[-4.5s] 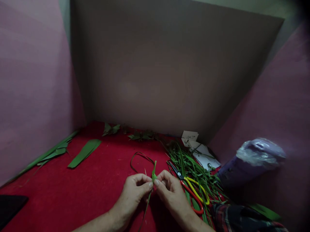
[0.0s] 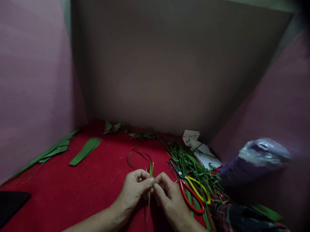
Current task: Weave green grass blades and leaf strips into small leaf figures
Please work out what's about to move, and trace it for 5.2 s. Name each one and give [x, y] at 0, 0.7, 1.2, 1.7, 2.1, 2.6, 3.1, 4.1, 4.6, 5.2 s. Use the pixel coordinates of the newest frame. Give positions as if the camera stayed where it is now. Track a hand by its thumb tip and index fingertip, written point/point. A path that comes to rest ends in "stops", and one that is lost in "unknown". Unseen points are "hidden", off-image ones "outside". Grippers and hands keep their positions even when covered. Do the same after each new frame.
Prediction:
woven green leaf strip: [151, 177] [152, 177] [152, 178] [154, 179] [153, 179] [155, 176] [155, 177] [154, 179] [153, 177] [142, 159]
left hand: [157, 178]/[149, 181] [156, 178]/[150, 181] [156, 179]/[151, 181] [156, 185]/[153, 176] [155, 183]/[150, 177] [156, 180]/[153, 185] [155, 180]/[153, 185] [155, 178]/[151, 185] [154, 176]/[151, 184] [141, 159]/[140, 166]
right hand: [153, 183]/[155, 191] [155, 183]/[157, 192] [154, 183]/[157, 192] [155, 182]/[158, 190] [154, 182]/[157, 190] [157, 181]/[159, 188] [155, 181]/[158, 190] [153, 183]/[155, 192] [153, 181]/[154, 191] [148, 192]/[154, 195]

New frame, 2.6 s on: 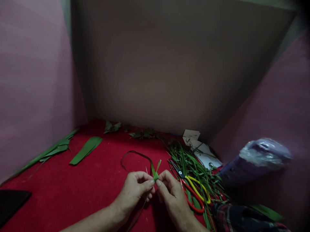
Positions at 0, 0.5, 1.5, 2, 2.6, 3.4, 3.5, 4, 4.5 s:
woven green leaf strip: [155, 176] [155, 177] [154, 178] [154, 176] [142, 159] [154, 181] [154, 181] [159, 181] [163, 188]
left hand: [156, 179]/[153, 185] [155, 179]/[153, 184] [155, 177]/[152, 185] [154, 175]/[151, 184] [142, 159]/[140, 165] [153, 180]/[151, 188] [152, 178]/[150, 188] [156, 182]/[157, 187] [161, 191]/[158, 194]
right hand: [157, 180]/[159, 187] [155, 181]/[158, 190] [154, 183]/[155, 191] [153, 181]/[154, 191] [149, 191]/[154, 195] [158, 184]/[155, 182] [158, 184]/[156, 184] [163, 176]/[162, 180] [166, 174]/[162, 173]

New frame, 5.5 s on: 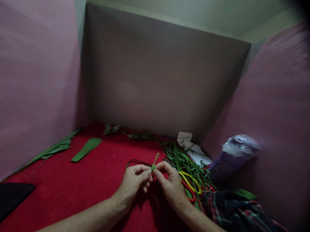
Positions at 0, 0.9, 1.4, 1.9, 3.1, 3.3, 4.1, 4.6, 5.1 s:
woven green leaf strip: [153, 168] [153, 168] [148, 174] stops
right hand: [155, 169]/[156, 173] [154, 170]/[157, 174] [150, 174]/[153, 178] stops

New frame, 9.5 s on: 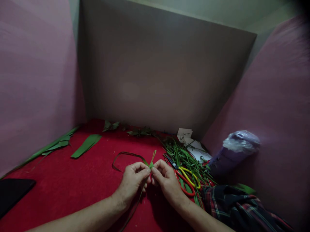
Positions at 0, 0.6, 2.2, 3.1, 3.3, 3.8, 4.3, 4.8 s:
woven green leaf strip: [151, 165] [151, 165] [152, 165] [156, 178] [156, 177] [155, 168] [154, 164] [154, 165]
left hand: [151, 168]/[149, 174] [152, 168]/[151, 173] [153, 167]/[152, 172] [148, 191]/[160, 186] [148, 186]/[163, 185] [154, 173]/[157, 174] [153, 165]/[154, 171] [154, 165]/[152, 172]
right hand: [151, 167]/[154, 173] [151, 168]/[155, 174] [156, 166]/[155, 169] [166, 179]/[163, 179] [165, 179]/[164, 180] [161, 171]/[159, 173] [158, 163]/[159, 167] [157, 164]/[159, 168]

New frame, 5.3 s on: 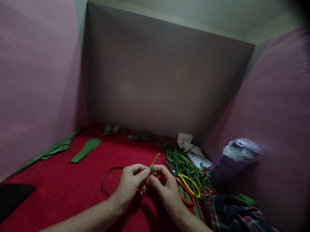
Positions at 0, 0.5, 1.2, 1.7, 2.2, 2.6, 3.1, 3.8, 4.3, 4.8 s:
woven green leaf strip: [152, 168] [152, 169] [152, 171] [153, 171] [154, 175] [154, 176] [154, 177] [154, 177] [155, 173] [154, 171]
left hand: [150, 169]/[151, 176] [152, 170]/[149, 179] [151, 171]/[149, 179] [152, 172]/[151, 178] [153, 177]/[154, 181] [152, 178]/[154, 182] [149, 185]/[159, 184] [150, 183]/[157, 183] [154, 174]/[152, 177] [151, 173]/[151, 175]
right hand: [151, 175]/[151, 172] [153, 173]/[155, 179] [152, 176]/[154, 182] [155, 174]/[156, 176] [157, 172]/[158, 173] [157, 172]/[157, 174] [161, 183]/[163, 179] [160, 183]/[159, 179] [163, 166]/[157, 166] [160, 166]/[155, 176]

